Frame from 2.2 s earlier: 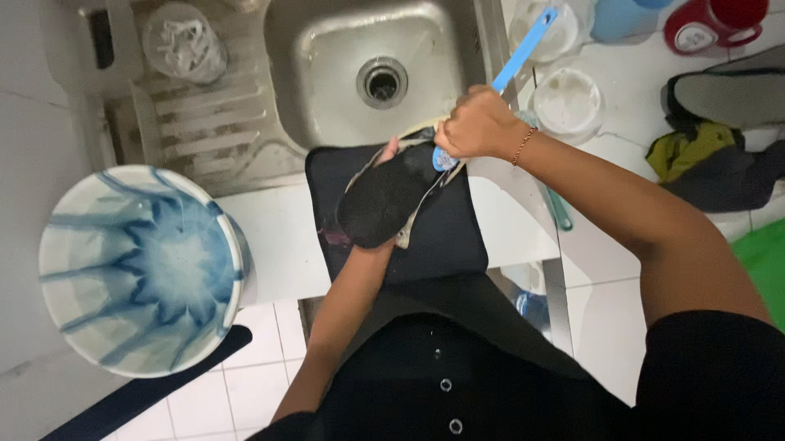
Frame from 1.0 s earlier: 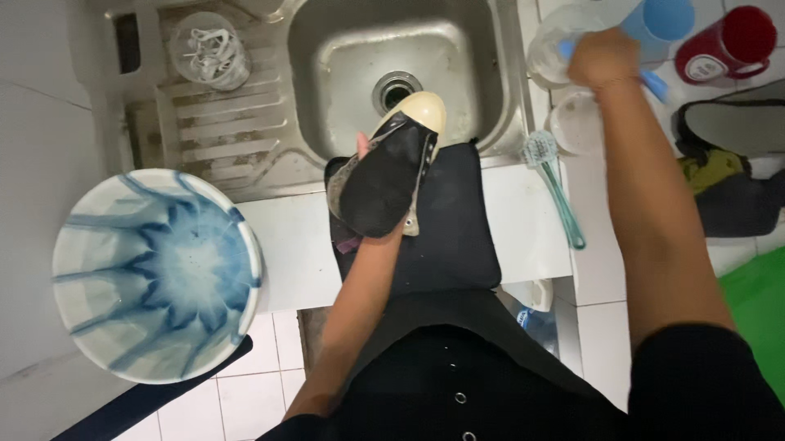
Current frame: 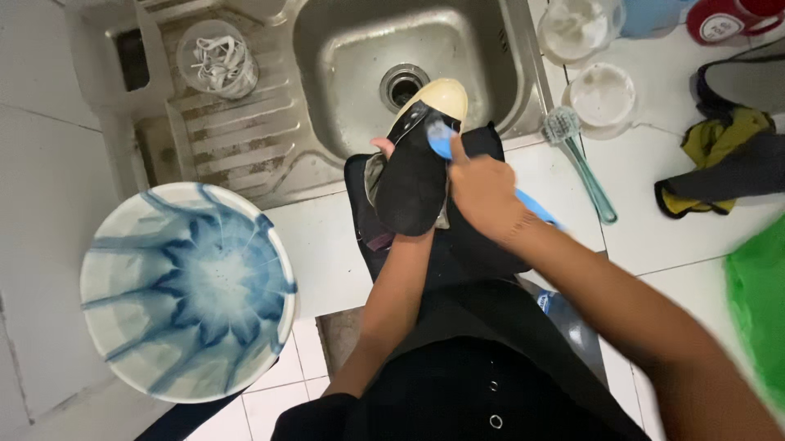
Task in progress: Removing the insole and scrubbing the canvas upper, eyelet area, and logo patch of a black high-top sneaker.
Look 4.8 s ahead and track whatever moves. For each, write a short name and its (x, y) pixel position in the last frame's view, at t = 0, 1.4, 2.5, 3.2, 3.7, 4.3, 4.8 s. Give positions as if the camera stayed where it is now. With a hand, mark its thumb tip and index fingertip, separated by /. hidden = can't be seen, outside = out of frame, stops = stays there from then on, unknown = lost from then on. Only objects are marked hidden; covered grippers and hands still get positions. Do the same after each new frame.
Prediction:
black high-top sneaker with cream toe cap: (415, 165) (419, 172) (438, 153) (431, 165) (425, 160) (423, 155) (436, 156)
blue scrub brush: (493, 178) (521, 52) (483, 168) (502, 181) (493, 176) (540, 262) (554, 251)
left hand: (375, 124)/(453, 114) (474, 156)/(476, 162) (438, 210)/(429, 217) (439, 216)/(422, 205) (443, 204)/(441, 226) (440, 216)/(430, 201) (451, 223)/(436, 201)
right hand: (468, 174)/(457, 141) (468, 94)/(474, 88) (463, 191)/(476, 178) (479, 185)/(483, 176) (469, 181)/(471, 162) (484, 260)/(482, 216) (514, 249)/(498, 225)

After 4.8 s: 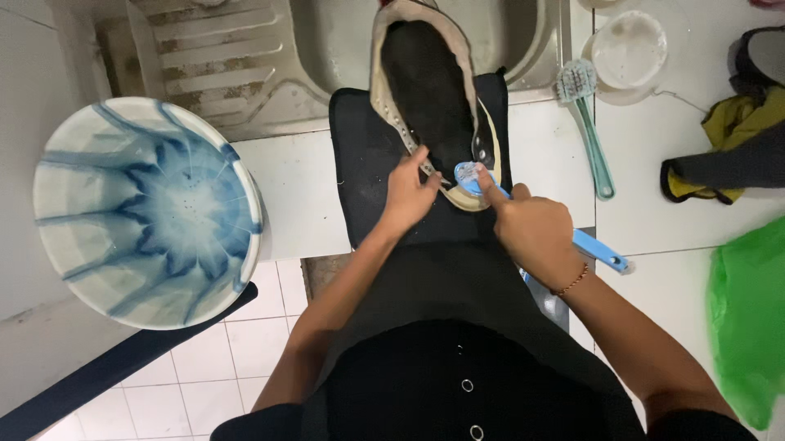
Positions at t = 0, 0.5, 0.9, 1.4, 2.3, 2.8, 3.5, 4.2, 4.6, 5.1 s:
black high-top sneaker with cream toe cap: (432, 100) (456, 104) (453, 101) (459, 102) (451, 101) (450, 98) (457, 99) stops
blue scrub brush: (540, 220) (512, 200) (508, 206) (521, 212) (563, 221) (517, 206) (521, 223) (511, 199) (550, 227) (519, 214)
left hand: (438, 177)/(426, 152) (431, 186)/(417, 143) (426, 185)/(410, 147) (430, 184)/(411, 146) (427, 181)/(409, 146) (428, 181)/(410, 145) (431, 182)/(412, 146) (435, 177)/(416, 141) stops
right hand: (499, 213)/(486, 185) (472, 197)/(461, 168) (459, 190)/(457, 184) (467, 205)/(472, 198) (508, 233)/(516, 226) (468, 196)/(468, 173) (476, 205)/(478, 186) (470, 182)/(471, 161) (504, 207)/(503, 178) (474, 194)/(476, 171)

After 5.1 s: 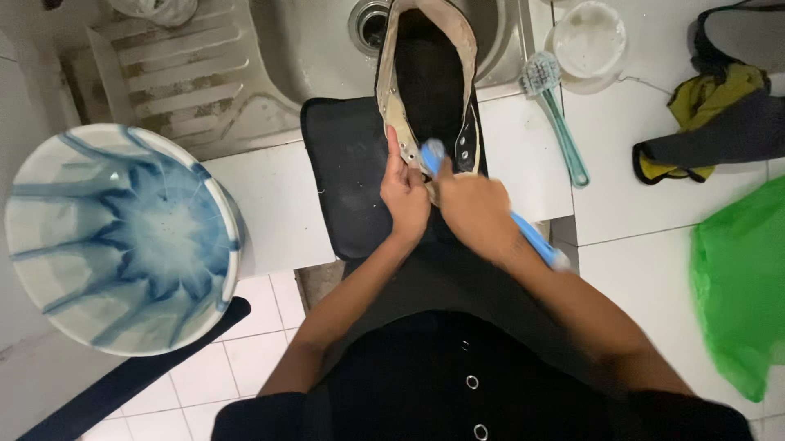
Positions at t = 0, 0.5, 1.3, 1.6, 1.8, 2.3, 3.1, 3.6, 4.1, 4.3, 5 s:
black high-top sneaker with cream toe cap: (427, 96) (433, 96) (438, 98) (428, 84) (424, 93) (415, 93) (396, 146) (407, 151) (400, 151) (394, 153) (388, 147)
blue scrub brush: (493, 206) (502, 207) (489, 156) (499, 133) (495, 126) (496, 108) (453, 78) outside (548, 34) (520, 112) (467, 168)
left hand: (411, 178)/(389, 143) (410, 181)/(387, 144) (449, 41)/(451, 57) (423, 75)/(417, 37) (431, 82)/(405, 62) (380, 79)/(384, 76) (392, 127)/(410, 115) (331, 118)/(392, 126) (368, 96)/(433, 105) (366, 120)/(419, 118) (375, 168)/(397, 132)
right hand: (447, 190)/(448, 167) (457, 203)/(458, 168) (453, 173)/(491, 145) (471, 150)/(490, 141) (475, 151)/(494, 120) (480, 138)/(498, 102) (444, 114)/(418, 85) outside (524, 68)/(510, 71) (458, 135)/(444, 116) (419, 166)/(414, 162)

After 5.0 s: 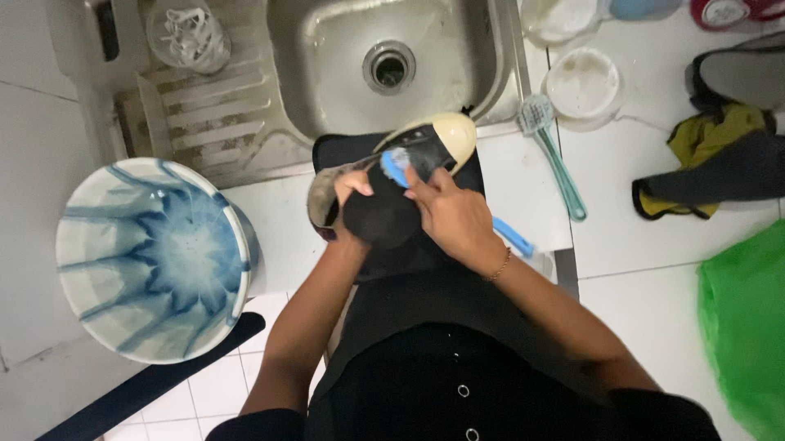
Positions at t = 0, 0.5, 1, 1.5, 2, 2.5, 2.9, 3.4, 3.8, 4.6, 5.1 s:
black high-top sneaker with cream toe cap: (390, 181) (393, 187) (389, 191) (387, 189) (391, 188) (384, 190) (388, 187) (377, 184) (374, 192) (378, 190) (372, 183)
blue scrub brush: (456, 205) (458, 196) (470, 173) (469, 169) (406, 186) (468, 131) (618, 10) (477, 112) (416, 94) (387, 61) (378, 89)
left hand: (377, 199)/(398, 168) (375, 206)/(402, 190) (421, 237)/(358, 189) (385, 247)/(376, 216) (390, 246)/(394, 206) (383, 234)/(380, 222) (438, 225)/(386, 183) (358, 225)/(335, 160) (333, 185)/(356, 141) (343, 161)/(369, 159) (343, 157)/(360, 164)
right hand: (411, 202)/(409, 198) (412, 206)/(405, 205) (428, 175)/(420, 158) (429, 184)/(419, 170) (384, 206)/(367, 197) (432, 158)/(419, 153) (566, 10)/(566, 13) (463, 128)/(440, 128) (352, 135)/(385, 144) (340, 113)/(382, 110) (336, 139)/(375, 143)

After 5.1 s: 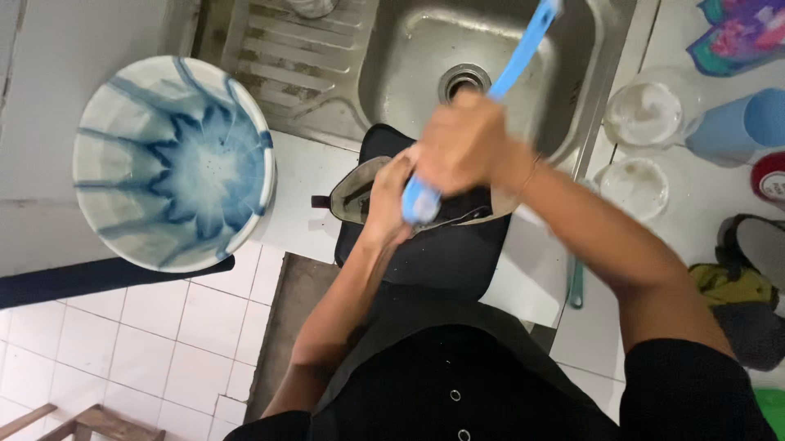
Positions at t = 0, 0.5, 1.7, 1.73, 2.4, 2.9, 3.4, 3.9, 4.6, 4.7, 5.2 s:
blue scrub brush: (482, 113) (498, 104) (511, 98) (515, 95) (502, 89) (481, 112) (635, 47) (693, 137) (508, 201) (518, 236) (500, 203)
left hand: (410, 155)/(421, 168) (423, 170)/(418, 182) (437, 193)/(429, 145) (433, 185)/(431, 144) (403, 158)/(435, 156) (401, 154)/(425, 163) (385, 159)/(422, 153) (415, 180)/(421, 170) (438, 117)/(477, 123) (427, 112)/(480, 116) (426, 108)/(476, 117)
right hand: (421, 138)/(452, 159) (426, 125)/(462, 149) (450, 117)/(467, 138) (456, 110)/(473, 135) (436, 137)/(460, 147) (424, 146)/(450, 159) (579, 60)/(580, 71) (635, 131)/(652, 124) (477, 198)/(464, 163) (483, 226)/(466, 188) (473, 207)/(458, 167)

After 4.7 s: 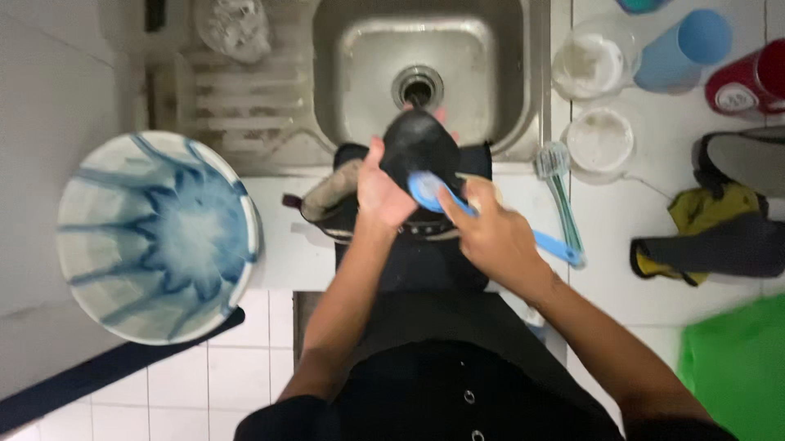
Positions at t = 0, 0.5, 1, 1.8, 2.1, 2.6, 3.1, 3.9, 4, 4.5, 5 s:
black high-top sneaker with cream toe cap: (399, 194) (396, 194) (402, 193) (400, 192) (393, 192) (394, 196) (393, 187) (396, 191) (393, 190) (419, 162) (422, 157)
blue scrub brush: (494, 220) (470, 194) (472, 190) (474, 231) (493, 198) (447, 185) (476, 211) (469, 211) (458, 169) (547, 191) (520, 285)
left hand: (377, 131)/(427, 121) (375, 127)/(422, 124) (371, 129)/(420, 114) (372, 121)/(430, 113) (362, 133)/(424, 120) (375, 149)/(415, 137) (357, 137)/(405, 116) (374, 140)/(420, 133) (378, 141)/(425, 136) (379, 110)/(457, 94) (372, 139)/(428, 104)
right hand: (460, 221)/(433, 190) (447, 205)/(421, 172) (449, 195)/(428, 159) (447, 231)/(426, 204) (467, 195)/(453, 173) (428, 188)/(406, 155) (450, 207)/(430, 177) (438, 202)/(427, 169) (434, 174)/(422, 136) (518, 200)/(541, 171) (474, 276)/(487, 230)

